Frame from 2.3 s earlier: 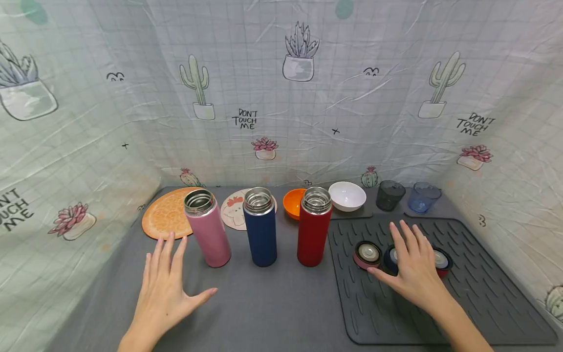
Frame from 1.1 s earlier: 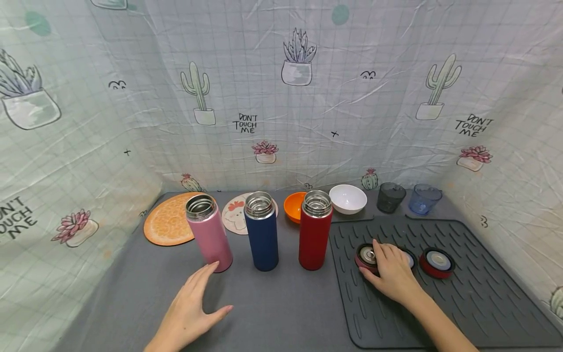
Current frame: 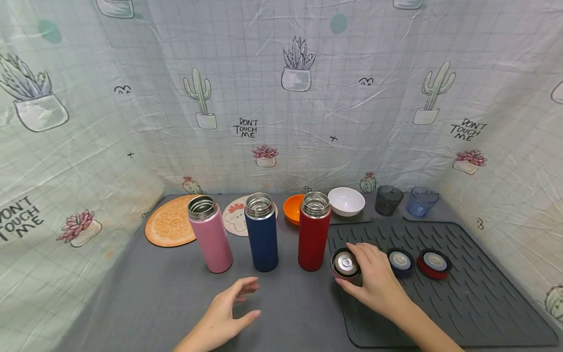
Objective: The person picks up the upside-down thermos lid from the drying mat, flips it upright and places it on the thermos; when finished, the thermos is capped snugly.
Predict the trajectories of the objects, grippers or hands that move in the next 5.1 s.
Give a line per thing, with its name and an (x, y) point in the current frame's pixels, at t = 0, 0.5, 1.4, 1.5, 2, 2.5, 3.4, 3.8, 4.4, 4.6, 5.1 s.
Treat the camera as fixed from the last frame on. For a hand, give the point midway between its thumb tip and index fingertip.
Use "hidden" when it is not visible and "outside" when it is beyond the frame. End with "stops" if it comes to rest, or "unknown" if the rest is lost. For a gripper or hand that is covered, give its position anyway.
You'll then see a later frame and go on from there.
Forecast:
pink thermos lid with steel top: (346, 264) (319, 275) (289, 296) (289, 296) (282, 288) (281, 280) (292, 290) (288, 282) (257, 248) (246, 244) (218, 226)
left hand: (259, 296) (281, 287) (288, 293) (288, 294) (281, 288) (277, 281) (287, 293) (275, 275) (196, 210) (195, 206) (202, 212)
right hand: (340, 264) (311, 276) (282, 299) (281, 300) (284, 292) (289, 280) (288, 289) (285, 281) (254, 249) (242, 244) (215, 225)

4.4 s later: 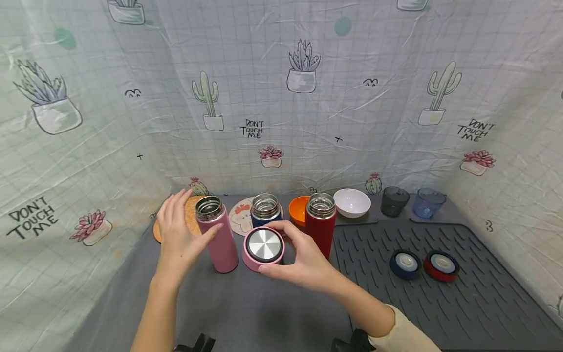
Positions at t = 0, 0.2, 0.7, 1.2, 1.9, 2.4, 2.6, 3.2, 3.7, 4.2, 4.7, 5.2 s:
pink thermos lid with steel top: (263, 247) (252, 243) (225, 225) (214, 211) (207, 201) stops
right hand: (260, 248) (249, 243) (222, 224) (211, 209) (205, 197) (204, 202) (203, 202) (209, 198) stops

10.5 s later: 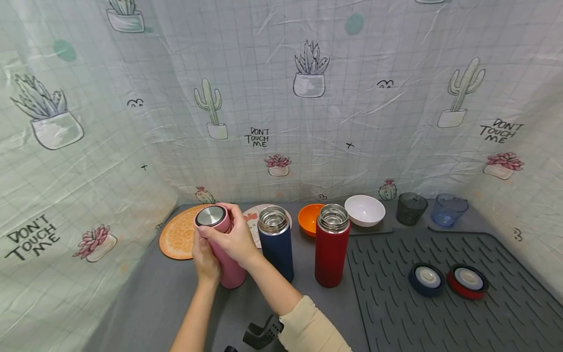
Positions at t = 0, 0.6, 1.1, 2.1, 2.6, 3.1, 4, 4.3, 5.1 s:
navy blue thermos lid: (426, 279) (426, 279) (426, 279) (426, 279) (426, 279) (426, 279) (427, 277) (427, 278) (387, 278)
left hand: (203, 229) (203, 230) (204, 230) (201, 227) (180, 248) (224, 296) (275, 308) (275, 308) (291, 309)
right hand: (208, 218) (208, 217) (209, 215) (216, 218) (239, 271) (319, 292) (420, 274) (424, 276) (381, 279)

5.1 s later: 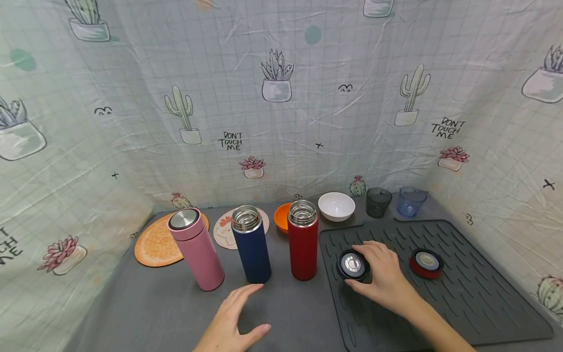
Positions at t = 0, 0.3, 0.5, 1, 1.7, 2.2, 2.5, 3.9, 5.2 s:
navy blue thermos lid: (353, 265) (323, 273) (306, 280) (274, 290) (263, 278) (273, 285) (275, 287) (258, 214) (244, 212)
left hand: (266, 302) (276, 300) (280, 292) (278, 290) (267, 280) (270, 284) (274, 288) (230, 238) (241, 227)
right hand: (349, 267) (318, 276) (303, 283) (271, 294) (271, 278) (273, 280) (271, 283) (256, 214) (242, 211)

